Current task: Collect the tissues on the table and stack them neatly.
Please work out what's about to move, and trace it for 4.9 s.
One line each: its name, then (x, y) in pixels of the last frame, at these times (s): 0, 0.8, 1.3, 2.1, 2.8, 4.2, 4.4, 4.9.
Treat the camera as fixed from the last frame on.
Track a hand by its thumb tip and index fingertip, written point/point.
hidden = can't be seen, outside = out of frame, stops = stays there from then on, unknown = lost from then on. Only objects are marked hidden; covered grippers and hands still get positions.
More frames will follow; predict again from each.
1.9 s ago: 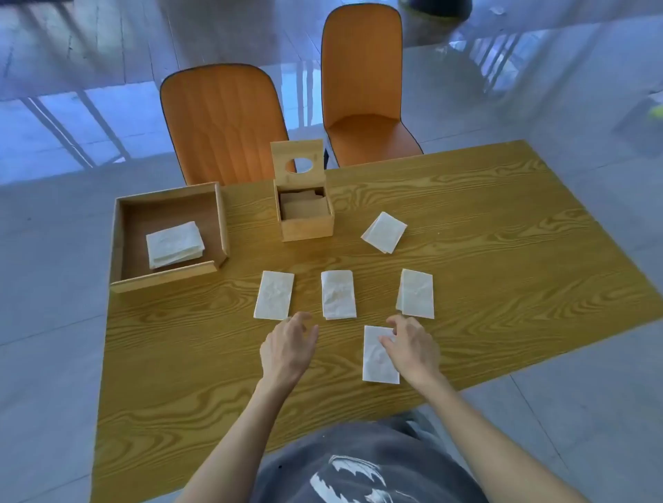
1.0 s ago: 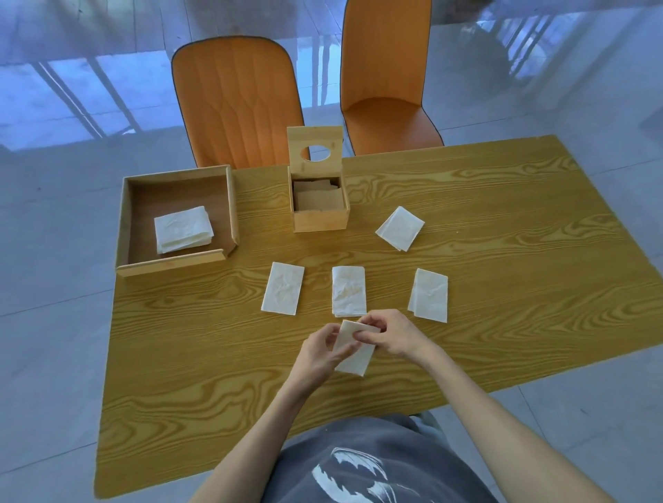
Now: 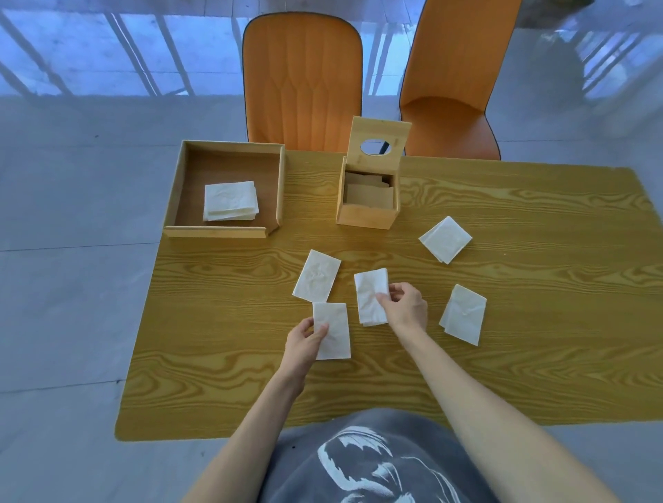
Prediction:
folded white tissue: (372, 297) (310, 319) (273, 319) (334, 310) hidden hidden hidden hidden
folded white tissue: (317, 276) (317, 276) (315, 275) (376, 290) (371, 314) (377, 311) (377, 311) (371, 309)
folded white tissue: (464, 314) (464, 314) (464, 314) (464, 314) (464, 314) (432, 309) (426, 310) (402, 302)
left hand: (328, 323)/(328, 320) (303, 314)/(308, 316) (265, 316)/(269, 314) (323, 305)/(325, 301) (371, 312)/(363, 308) (371, 306)/(366, 301) stops
right hand: (381, 292)/(389, 289) (315, 316)/(326, 316) (313, 278)/(343, 275) (380, 299)/(383, 293) (377, 319)/(381, 319) (434, 303)/(448, 306) (429, 308)/(440, 308) (408, 295)/(405, 295)

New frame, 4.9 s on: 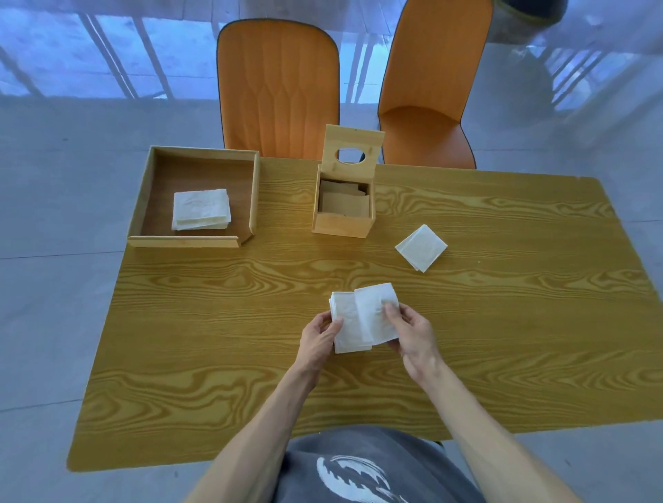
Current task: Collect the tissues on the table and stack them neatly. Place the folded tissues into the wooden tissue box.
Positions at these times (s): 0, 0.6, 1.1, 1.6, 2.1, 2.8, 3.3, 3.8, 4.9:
folded white tissue: (378, 313) (351, 320) (355, 320) (356, 323) (354, 328) (350, 329) hidden hidden hidden
folded white tissue: (422, 248) (422, 248) (423, 245) (398, 300) (402, 320) (389, 313) (353, 328) (343, 317) (340, 321)
left hand: (343, 318)/(341, 313) (335, 305)/(346, 312) (341, 312)/(341, 311) (342, 312)/(342, 312) (346, 319)/(342, 315) (340, 321)/(336, 318) (343, 311)/(347, 315) (333, 325)/(328, 311) (329, 338)/(332, 317)
right hand: (384, 307)/(381, 306) (371, 310)/(364, 314) (389, 262)/(411, 249) (408, 306)/(413, 290) (400, 317)/(431, 310) (395, 304)/(391, 307) (356, 317)/(366, 318) (351, 327)/(355, 321) (356, 330)/(355, 318)

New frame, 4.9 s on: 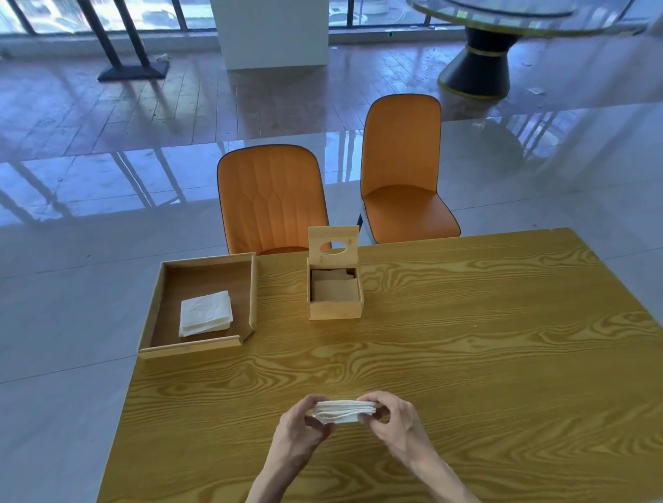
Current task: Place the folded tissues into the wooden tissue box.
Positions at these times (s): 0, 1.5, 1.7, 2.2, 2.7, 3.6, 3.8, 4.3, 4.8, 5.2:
folded white tissue: (343, 411) (334, 284) (335, 284) (325, 284) stops
stack of white tissues: (205, 313) (205, 313) (205, 313) (205, 313) (206, 313) (211, 319) (211, 317) (212, 317) (218, 316) (263, 308)
left hand: (333, 432)/(333, 408) (318, 277)/(303, 270) (320, 278)/(302, 268) (286, 279)/(279, 285) (175, 304)/(165, 305) (189, 321)/(185, 317) (183, 319)/(183, 308) (185, 317)/(189, 309) (184, 316)/(189, 310) (237, 308)/(236, 303)
right hand: (360, 419)/(356, 406) (350, 272)/(357, 268) (350, 273)/(363, 264) (326, 262)/(331, 247) (223, 299)/(236, 290) (215, 314)/(226, 307) (211, 316)/(216, 298) (218, 315)/(214, 306) (226, 313)/(223, 306) (274, 304)/(274, 295)

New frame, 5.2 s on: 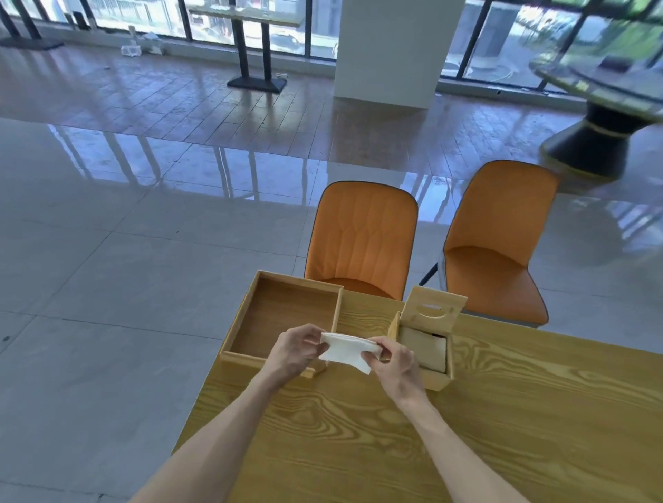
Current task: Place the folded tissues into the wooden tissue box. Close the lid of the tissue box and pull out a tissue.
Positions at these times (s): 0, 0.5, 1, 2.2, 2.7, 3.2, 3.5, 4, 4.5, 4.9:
stack of white tissues: (349, 351) (431, 350) (424, 348) stops
wooden tissue box lid with oval hole: (432, 310) (432, 310) (432, 310) (432, 310) (431, 309) (432, 313) (433, 318) (430, 327) (426, 337) (423, 342)
left hand: (329, 346)/(328, 339) (414, 342)/(408, 333) (409, 329)/(403, 326) (412, 268)/(398, 288) (422, 283)/(405, 296) (420, 291)/(405, 299) (420, 303)/(409, 305) (419, 326)/(407, 318) (412, 350)/(398, 331) (408, 360)/(395, 339)
right hand: (365, 353)/(365, 343) (451, 351)/(460, 337) (453, 339)/(451, 343) (482, 287)/(474, 307) (457, 290)/(456, 311) (462, 300)/(457, 316) (464, 310)/(458, 319) (462, 333)/(456, 337) (451, 356)/(456, 353) (445, 366)/(453, 358)

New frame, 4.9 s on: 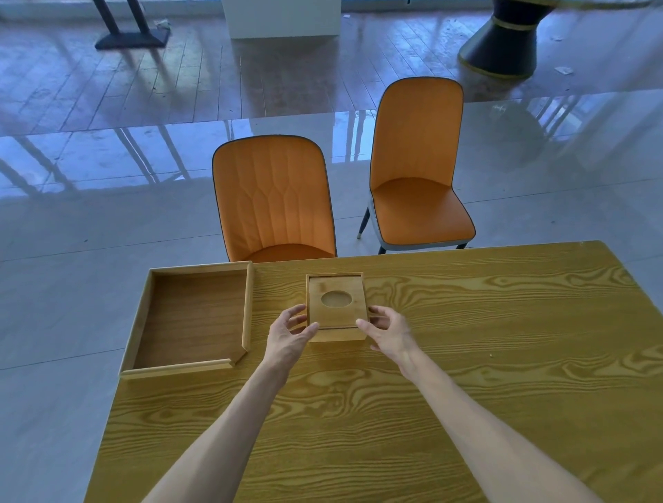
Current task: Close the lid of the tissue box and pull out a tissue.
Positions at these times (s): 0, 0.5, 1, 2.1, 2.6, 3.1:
left hand: (319, 325)/(307, 306) (319, 319)/(306, 302) (329, 311)/(304, 300) stops
right hand: (357, 320)/(369, 307) (358, 312)/(371, 300) (328, 295)/(333, 286) (338, 294)/(339, 294) (345, 289)/(343, 292) (349, 286)/(347, 287)

